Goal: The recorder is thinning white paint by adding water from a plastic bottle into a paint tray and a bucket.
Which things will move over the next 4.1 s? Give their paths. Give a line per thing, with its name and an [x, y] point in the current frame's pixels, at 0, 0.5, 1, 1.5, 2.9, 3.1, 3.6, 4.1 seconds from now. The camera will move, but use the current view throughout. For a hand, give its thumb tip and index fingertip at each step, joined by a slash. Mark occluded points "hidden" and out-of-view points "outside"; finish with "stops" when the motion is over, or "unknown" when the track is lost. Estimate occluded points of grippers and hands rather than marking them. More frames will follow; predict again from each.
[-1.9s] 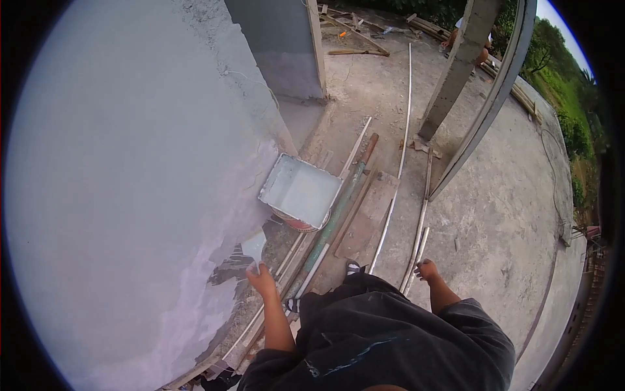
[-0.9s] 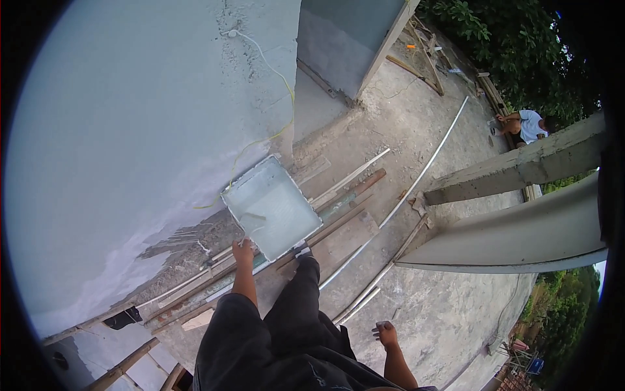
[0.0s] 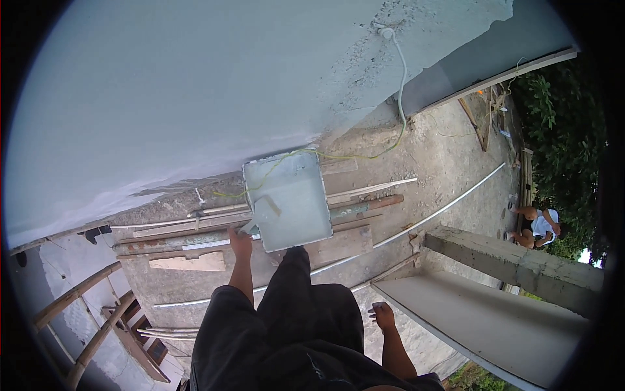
paint brush: [262, 214] [270, 212] [269, 220] [345, 226] [428, 110] [427, 80] [401, 47] outside
rectangular paint tray: [288, 199] [288, 199] [296, 202] [390, 229] [462, 108] [458, 80] [428, 47] outside
left hand: [245, 232]/[239, 225] [267, 244]/[265, 236] [273, 254]/[273, 242] [331, 264]/[327, 244] [423, 154]/[417, 139] [426, 120]/[420, 109] [411, 75]/[403, 72] outside
right hand: [374, 307]/[372, 306] [341, 228]/[349, 220] [335, 212]/[348, 211] [413, 257]/[417, 256] [484, 139]/[484, 137] [482, 109]/[482, 108] [454, 71]/[456, 76] outside

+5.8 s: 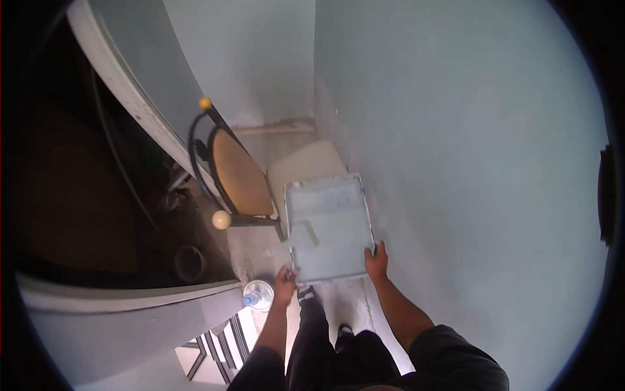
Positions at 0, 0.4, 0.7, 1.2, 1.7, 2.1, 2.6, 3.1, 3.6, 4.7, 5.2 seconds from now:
paint brush: [302, 237] [287, 203] stops
rectangular paint tray: [329, 228] [309, 193] [308, 186] stops
clear plastic water bottle: [252, 298] [252, 298] [252, 298] [251, 300] [292, 286] [306, 290] stops
blue bottle cap: [247, 301] [247, 301] [247, 301] [247, 304] [292, 287] [305, 287] stops
blue paint bucket: [260, 294] [260, 294] [260, 294] [260, 294] [260, 294] [260, 294] [260, 294] [260, 294] [260, 294] [280, 289] [287, 253]
round white bucket lid: [258, 295] [258, 295] [258, 295] [258, 295] [258, 295] [258, 295] [258, 295] [258, 295] [258, 295] [284, 304] [286, 270]
left hand: [296, 271]/[296, 272] [288, 237]/[287, 231] [279, 260]/[275, 254] [252, 308]/[242, 303] [295, 291]/[290, 285] [297, 297]/[292, 293] [255, 318]/[257, 322] [258, 315]/[260, 322] [258, 319]/[259, 322] [272, 300]/[271, 302] [283, 261]/[281, 264]
right hand: [367, 249]/[376, 241] [353, 219]/[358, 213] [362, 249]/[365, 243] [353, 295]/[354, 290] [345, 301]/[347, 296] [345, 302]/[346, 298] [331, 299]/[330, 297] [333, 302]/[332, 300] [328, 301]/[327, 300] [300, 289]/[306, 282] [314, 267]/[322, 257]

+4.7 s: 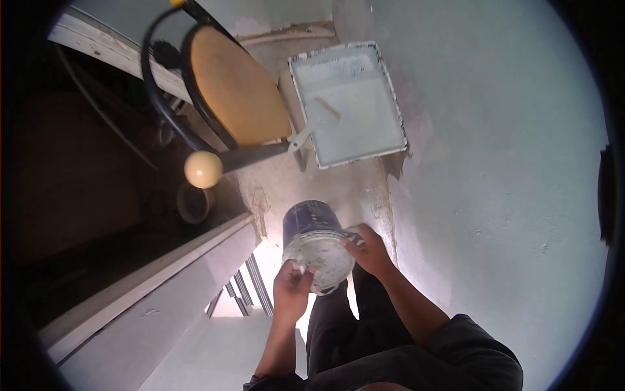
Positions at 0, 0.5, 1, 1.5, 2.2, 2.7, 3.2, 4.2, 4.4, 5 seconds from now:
blue paint bucket: [314, 239] [329, 202] [319, 184] [328, 169] [334, 162] [368, 153] [371, 153] [328, 123] [327, 137] [308, 135]
round white bucket lid: [319, 260] [335, 231] [331, 200] [339, 181] [341, 167] [370, 147] [370, 139] [396, 115] [413, 104] [401, 157]
left hand: [311, 268]/[309, 270] [342, 238]/[338, 243] [310, 183]/[313, 194] [304, 194]/[303, 199] [287, 224]/[281, 205] [326, 224]/[312, 195] [338, 202]/[327, 182] [330, 129]/[328, 114] [318, 131]/[322, 120] [282, 130]/[290, 104]
right hand: [343, 244]/[349, 232] [377, 232]/[388, 216] [374, 213]/[384, 204] [375, 188]/[385, 179] [375, 151]/[381, 137] [407, 142]/[407, 128] [414, 136]/[415, 129] [425, 144]/[427, 142] [440, 144]/[439, 144] [415, 186]/[411, 188]

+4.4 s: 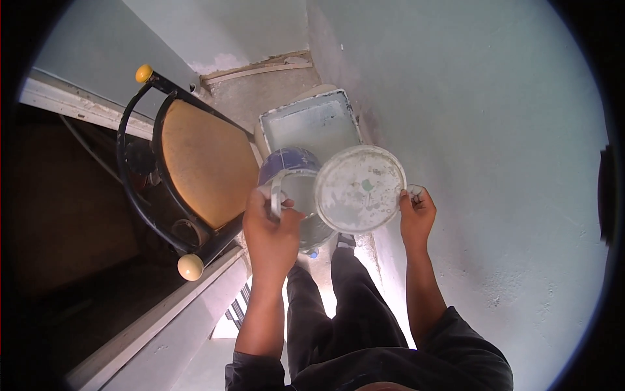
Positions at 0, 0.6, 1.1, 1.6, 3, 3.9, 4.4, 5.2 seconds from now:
blue paint bucket: [296, 195] [291, 193] [293, 187] [328, 182] [340, 164] [345, 157] [347, 154] [345, 147]
round white bucket lid: [360, 189] [364, 212] [319, 201] stops
left hand: [281, 208]/[284, 199] [247, 222]/[250, 201] [251, 208]/[257, 189] [314, 184]/[322, 167] [368, 143]/[365, 139] [366, 131]/[364, 124] [373, 129]/[372, 126] [368, 119]/[365, 116]
right hand: [403, 193]/[402, 193] [387, 225]/[383, 226] [372, 213]/[376, 210] [353, 211]/[349, 203] [378, 203]/[378, 214] [382, 189]/[385, 203] [387, 188]/[390, 200] [390, 178]/[390, 189]

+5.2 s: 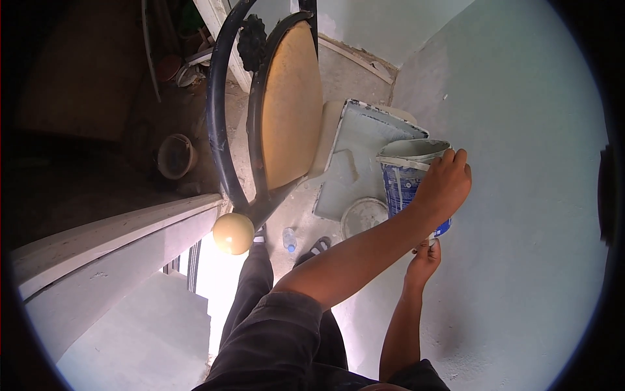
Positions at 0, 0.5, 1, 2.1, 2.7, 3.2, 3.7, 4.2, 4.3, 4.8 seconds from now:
blue paint bucket: [413, 186] [412, 186] [430, 191] [350, 239] [248, 249] [247, 212] [245, 205] [249, 198] stops
round white bucket lid: [364, 218] [364, 218] [364, 218] [377, 223] [365, 244] [273, 233] [254, 212] [255, 197] [253, 198] [245, 196]
left hand: [454, 181]/[454, 177] [455, 182]/[455, 179] [477, 222]/[480, 217] [378, 283]/[379, 267] [249, 253]/[246, 246] [245, 213]/[246, 207] [230, 206]/[229, 201] [234, 212]/[229, 201] [233, 213]/[227, 203] [240, 218]/[234, 204]
right hand: [427, 234]/[419, 242] [425, 237]/[418, 247] [422, 247]/[416, 241] [368, 246]/[368, 251] [380, 265]/[380, 265] [321, 249]/[324, 247] [291, 218]/[294, 218] [282, 200]/[289, 202] [280, 199]/[287, 201] [267, 209]/[272, 198]

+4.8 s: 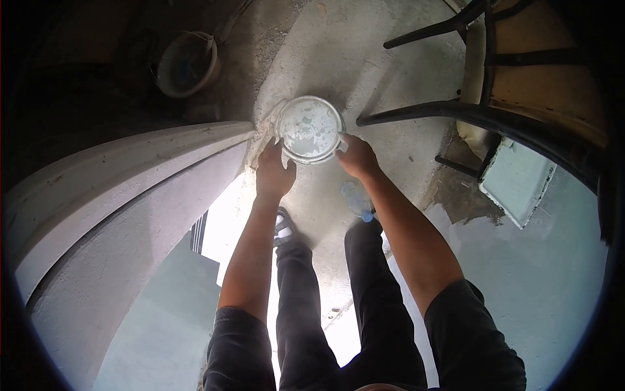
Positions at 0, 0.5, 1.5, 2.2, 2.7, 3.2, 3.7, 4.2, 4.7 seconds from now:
clear plastic water bottle: [356, 199] [356, 199] [360, 202] [440, 268] [498, 269] [517, 264] [510, 239] [526, 213] [532, 195]
blue bottle cap: [367, 216] [367, 216] [369, 213] [482, 275] [548, 245] [568, 248] [561, 217] [579, 195] [567, 177]
left hand: [290, 163]/[279, 139] [297, 152]/[282, 130] [290, 218]/[281, 193] [427, 284]/[441, 248] [504, 285]/[510, 243] [523, 282]/[528, 242] [528, 259]/[523, 213] [545, 242]/[548, 201] [554, 221]/[550, 189]
right hand: [336, 152]/[343, 136] [338, 155]/[343, 134] [367, 220]/[376, 212] [476, 292]/[493, 272] [550, 257]/[551, 241] [566, 247]/[564, 223] [558, 217]/[552, 207] [572, 204]/[569, 181] [545, 191]/[555, 163]

